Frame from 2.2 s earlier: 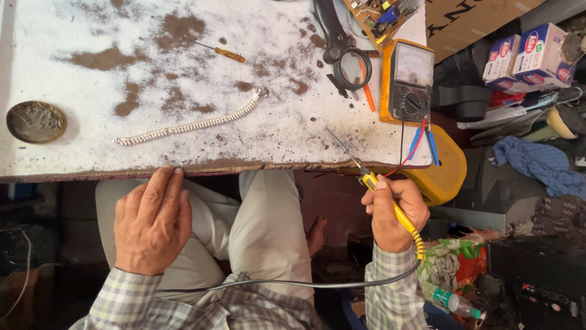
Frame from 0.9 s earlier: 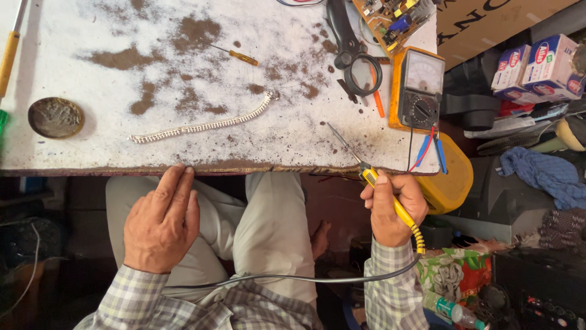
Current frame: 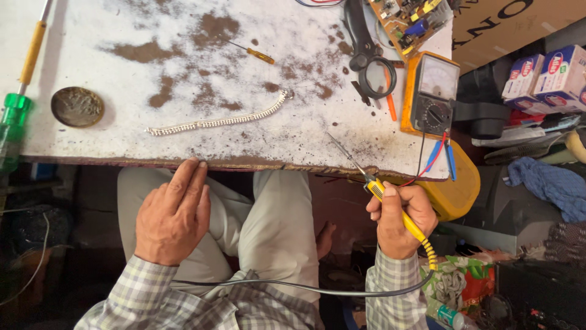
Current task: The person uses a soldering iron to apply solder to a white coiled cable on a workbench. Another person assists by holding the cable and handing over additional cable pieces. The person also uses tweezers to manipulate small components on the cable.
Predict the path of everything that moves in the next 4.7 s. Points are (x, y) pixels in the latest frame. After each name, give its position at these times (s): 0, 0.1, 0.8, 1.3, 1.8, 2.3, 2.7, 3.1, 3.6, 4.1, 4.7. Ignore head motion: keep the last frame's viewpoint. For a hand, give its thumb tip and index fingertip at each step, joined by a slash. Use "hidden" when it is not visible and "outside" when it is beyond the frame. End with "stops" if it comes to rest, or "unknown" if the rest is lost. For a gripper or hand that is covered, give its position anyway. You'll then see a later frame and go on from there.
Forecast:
yellow soldering iron: (378, 190) (371, 190) (231, 182) (141, 138) (138, 140) (141, 144) (141, 144) (142, 143) (147, 148) (155, 155) (157, 157)
left hand: (204, 189)/(204, 164) (198, 188)/(198, 164) (154, 182)/(113, 144) (89, 155)/(41, 113) (91, 157)/(51, 117) unknown
right hand: (391, 187)/(387, 199) (384, 186)/(380, 199) (242, 179)/(243, 185) (148, 129)/(154, 140) (142, 129)/(151, 140) (146, 135)/(154, 147) (147, 136)/(155, 146) (148, 134)/(157, 147) (153, 140)/(159, 150) (162, 145)/(169, 159) (163, 148)/(170, 161)

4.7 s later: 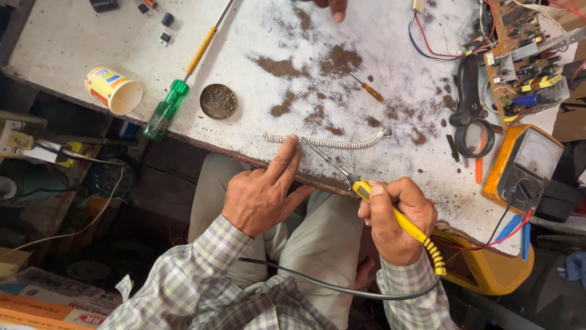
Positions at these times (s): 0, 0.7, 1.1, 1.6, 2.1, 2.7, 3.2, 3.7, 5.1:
yellow soldering iron: (363, 190) (366, 192) (367, 194) (365, 191) (365, 191) (365, 190) (368, 189) (370, 193) (517, 297)
left hand: (310, 185)/(293, 148) (313, 188)/(296, 149) (311, 189)/(294, 150) (311, 188)/(294, 149) (311, 188)/(294, 150) (312, 188)/(295, 150) (315, 187)/(298, 149) (314, 187)/(298, 150) (335, 214)/(318, 172)
right hand: (377, 185)/(374, 197) (379, 188)/(376, 200) (382, 189)/(379, 203) (378, 187)/(375, 199) (378, 186)/(376, 198) (378, 184)/(378, 199) (380, 185)/(378, 197) (384, 190)/(380, 201) (535, 300)/(526, 311)

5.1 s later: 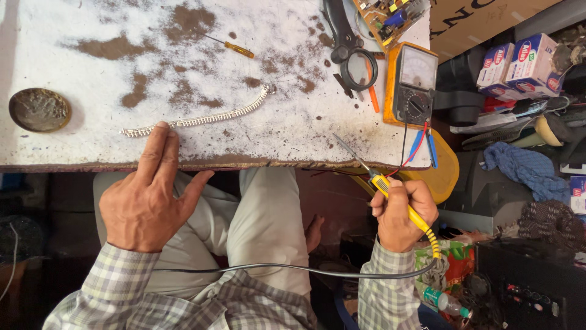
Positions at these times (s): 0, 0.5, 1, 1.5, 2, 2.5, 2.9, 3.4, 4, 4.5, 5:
yellow soldering iron: (384, 185) (390, 181) (383, 181) (233, 173) (210, 163) (208, 164) (210, 166) (209, 166) (214, 171) stops
left hand: (206, 172)/(169, 136) (206, 169)/(169, 134) (199, 168)/(161, 136) (164, 176)/(123, 138) (157, 173)/(115, 134) (158, 173)/(116, 135) (163, 174)/(124, 138) (163, 173)/(125, 137) (168, 175)/(129, 140) (170, 180)/(133, 144) (169, 179)/(133, 144)
right hand: (396, 182)/(392, 193) (403, 178)/(399, 190) (398, 178)/(393, 189) (246, 163)/(250, 179) (221, 153)/(228, 171) (219, 154)/(224, 169) (222, 157)/(224, 170) (220, 156)/(226, 173) (225, 162)/(231, 178) (230, 165)/(234, 181) (225, 166)/(229, 179)

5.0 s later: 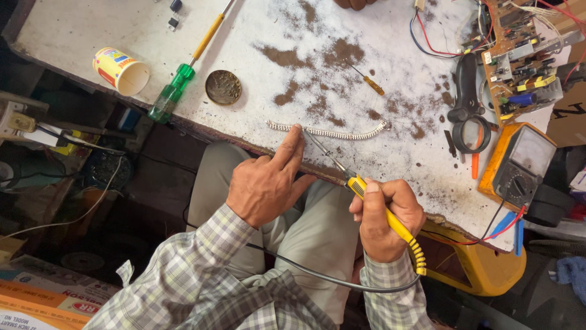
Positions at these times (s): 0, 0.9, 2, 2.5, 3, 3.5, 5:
yellow soldering iron: (358, 186) (357, 187) (369, 207) (374, 226) (193, 226) (33, 50) (56, 15)
left hand: (311, 176)/(298, 138) (311, 180)/(298, 140) (312, 194)/(300, 155) (313, 224)/(299, 187) (211, 288)/(210, 274) outside (44, 36)/(34, 14)
right hand: (373, 184)/(369, 196) (373, 185)/(369, 198) (389, 217)/(385, 231) (395, 248)/(391, 245) (188, 299)/(213, 282) (304, 252)/(307, 247) (376, 204)/(380, 197)

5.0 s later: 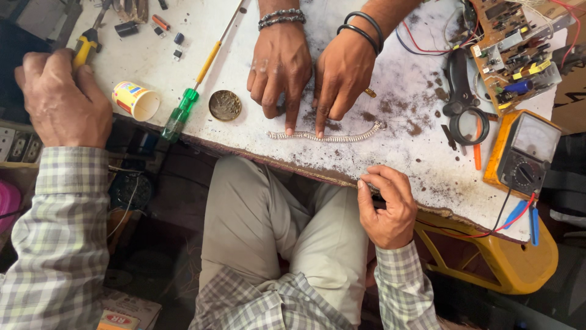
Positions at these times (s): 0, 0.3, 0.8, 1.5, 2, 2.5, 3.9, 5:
yellow soldering iron: (84, 51) (83, 51) (111, 60) stops
silvery white coiled cable: (327, 138) (327, 138) (327, 138) (320, 147) (318, 144) (315, 112) (311, 10) (352, 28)
left hand: (80, 64)/(72, 48) (76, 67)/(67, 51) (257, 158)/(253, 144) (287, 156)/(282, 152) (279, 167)/(282, 159) (281, 110)/(281, 108) outside (288, 195)/(262, 214)
right hand: (362, 182)/(366, 175) (357, 184)/(361, 177) (333, 153)/(335, 138) (345, 160)/(346, 154) (348, 153)/(349, 153) (351, 119)/(354, 114) outside (405, 182)/(393, 192)

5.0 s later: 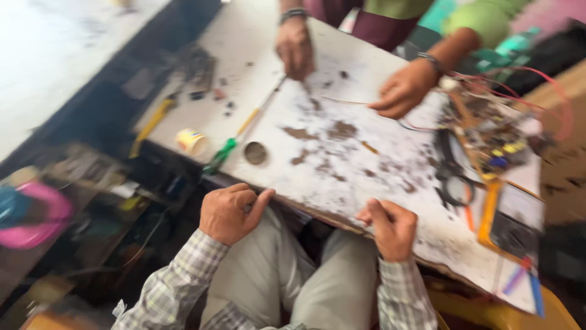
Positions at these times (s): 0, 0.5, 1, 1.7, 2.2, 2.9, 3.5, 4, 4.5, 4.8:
left hand: (272, 191)/(251, 207) (247, 218)/(227, 244) (277, 289)/(265, 281) (290, 273)/(267, 263) (287, 264)/(265, 255) (287, 275)/(273, 271) (279, 289)/(255, 286) (269, 304)/(247, 299) (268, 305)/(245, 296) (275, 306)/(251, 301)
right hand: (371, 200)/(365, 212) (405, 226)/(397, 245) (412, 227)/(397, 246) (405, 199)/(393, 217) (397, 190)/(388, 208) (398, 198)/(388, 213) (401, 206)/(391, 221) (395, 212)/(384, 230) stops

